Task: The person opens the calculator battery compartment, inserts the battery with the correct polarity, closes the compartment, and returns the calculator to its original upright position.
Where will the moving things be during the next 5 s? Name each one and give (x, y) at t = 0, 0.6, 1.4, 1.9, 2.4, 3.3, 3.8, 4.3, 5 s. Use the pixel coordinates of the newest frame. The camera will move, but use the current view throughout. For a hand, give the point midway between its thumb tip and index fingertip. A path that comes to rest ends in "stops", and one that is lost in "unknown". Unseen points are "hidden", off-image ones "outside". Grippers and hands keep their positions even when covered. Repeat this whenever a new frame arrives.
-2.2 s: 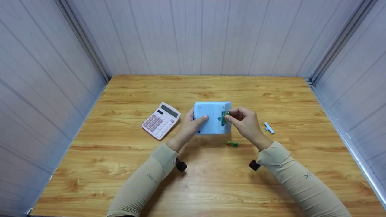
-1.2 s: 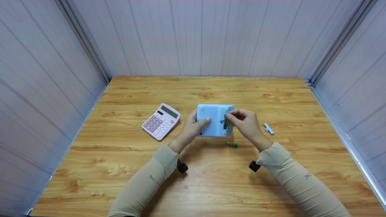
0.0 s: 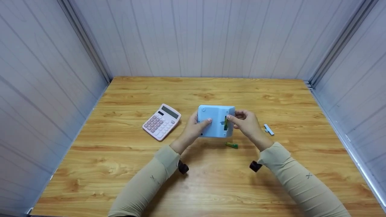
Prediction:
right hand: (228, 113) (228, 114) (233, 112) (243, 110) (252, 109) (263, 118) (265, 122) (265, 126) (264, 128)

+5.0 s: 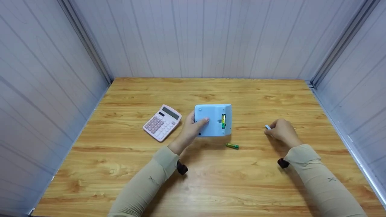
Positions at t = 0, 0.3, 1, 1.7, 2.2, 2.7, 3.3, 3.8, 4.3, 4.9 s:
light blue battery cover: (268, 128) (268, 128) (268, 123) (262, 116) (257, 115) (252, 115) (245, 117) (236, 119) (232, 120) (230, 121)
right hand: (265, 129) (265, 130) (264, 126) (258, 117) (252, 116) (248, 116) (240, 118) (233, 120) (228, 121) (226, 120)

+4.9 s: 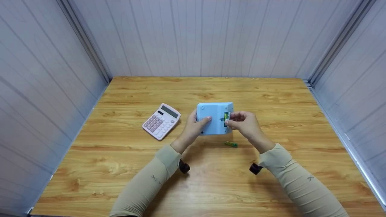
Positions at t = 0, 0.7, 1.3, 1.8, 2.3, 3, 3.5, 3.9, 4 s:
left hand: (208, 111) (209, 111) (211, 112) (209, 111) (209, 111) (214, 114) (215, 118) stops

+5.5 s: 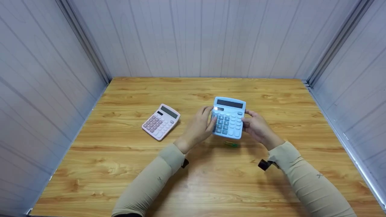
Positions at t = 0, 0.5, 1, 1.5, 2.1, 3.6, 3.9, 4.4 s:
light blue calculator: (228, 118) (234, 118) (244, 120) (251, 120) (255, 120) stops
left hand: (214, 111) (218, 114) (228, 117) (235, 116) (241, 117) (227, 109) (218, 104) (201, 101)
right hand: (239, 113) (246, 112) (254, 114) (261, 115) (265, 115) (257, 107) (247, 103) (230, 102)

